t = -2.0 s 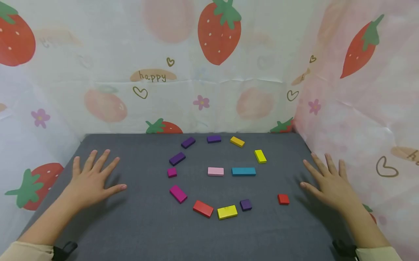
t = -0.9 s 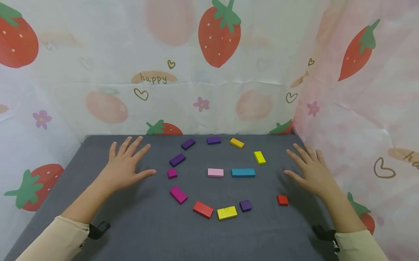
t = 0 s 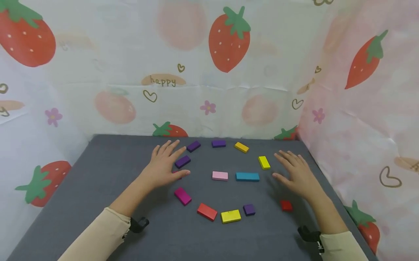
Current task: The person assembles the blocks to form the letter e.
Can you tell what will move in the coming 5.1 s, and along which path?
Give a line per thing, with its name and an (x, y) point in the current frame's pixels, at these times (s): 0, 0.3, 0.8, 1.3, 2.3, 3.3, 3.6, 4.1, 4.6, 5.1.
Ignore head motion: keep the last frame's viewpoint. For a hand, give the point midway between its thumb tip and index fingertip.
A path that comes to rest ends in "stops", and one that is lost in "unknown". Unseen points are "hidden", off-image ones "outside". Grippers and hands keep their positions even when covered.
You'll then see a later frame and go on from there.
long blue block: (247, 176) (247, 176) (247, 176) (247, 176) (247, 176) (246, 176) (246, 176) (241, 174) stops
left hand: (186, 157) (192, 160) (207, 164) (217, 166) (218, 169) (220, 173) stops
right hand: (267, 163) (263, 164) (255, 166) (249, 168) (238, 169) (235, 173) (235, 173) (231, 171) stops

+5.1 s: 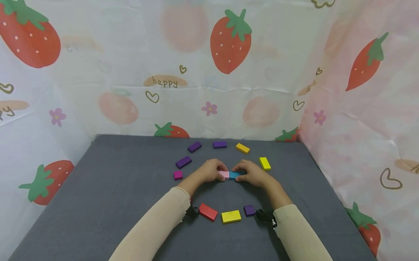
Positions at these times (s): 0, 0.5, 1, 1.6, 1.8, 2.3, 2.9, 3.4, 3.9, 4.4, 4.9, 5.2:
lemon yellow block: (264, 163) (264, 163) (264, 163) (264, 163) (264, 163) (264, 163) (264, 163) (264, 162) (263, 161) (256, 161) (250, 162) (249, 163)
right hand: (228, 172) (229, 172) (232, 169) (243, 161) (247, 159) (256, 155) (257, 157) (257, 157) (256, 157) (248, 156) (243, 156) (243, 158)

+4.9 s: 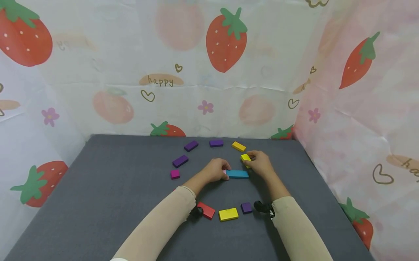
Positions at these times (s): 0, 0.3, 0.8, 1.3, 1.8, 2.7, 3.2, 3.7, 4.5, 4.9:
right hand: (240, 155) (239, 156) (239, 158) (239, 159) (238, 159) (238, 159) (240, 150) (239, 144) (235, 145) (235, 145)

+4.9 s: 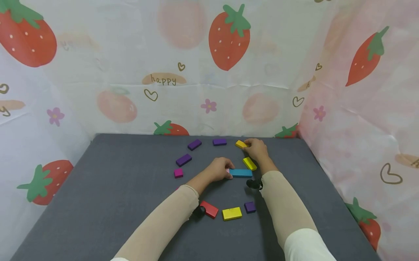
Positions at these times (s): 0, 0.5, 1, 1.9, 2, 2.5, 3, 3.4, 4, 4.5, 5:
golden yellow block: (242, 145) (243, 144) (241, 144) (236, 152) stops
right hand: (238, 144) (238, 142) (237, 143) (232, 150) stops

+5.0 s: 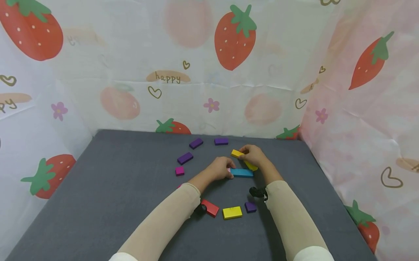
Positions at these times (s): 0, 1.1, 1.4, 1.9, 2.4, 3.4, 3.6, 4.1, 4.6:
left hand: (230, 170) (230, 170) (230, 170) (230, 169) (230, 169) (231, 162) (225, 153) (216, 141) (216, 140)
right hand: (234, 153) (241, 153) (243, 159) (242, 165) stops

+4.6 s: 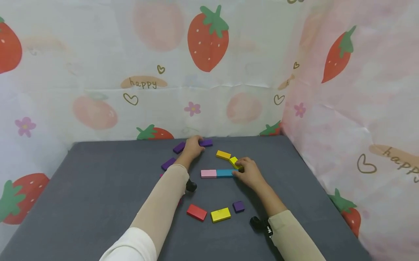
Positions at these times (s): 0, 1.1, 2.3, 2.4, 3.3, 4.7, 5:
purple rectangular block: (206, 143) (206, 144) (207, 151) stops
left hand: (201, 142) (199, 143) (201, 150) stops

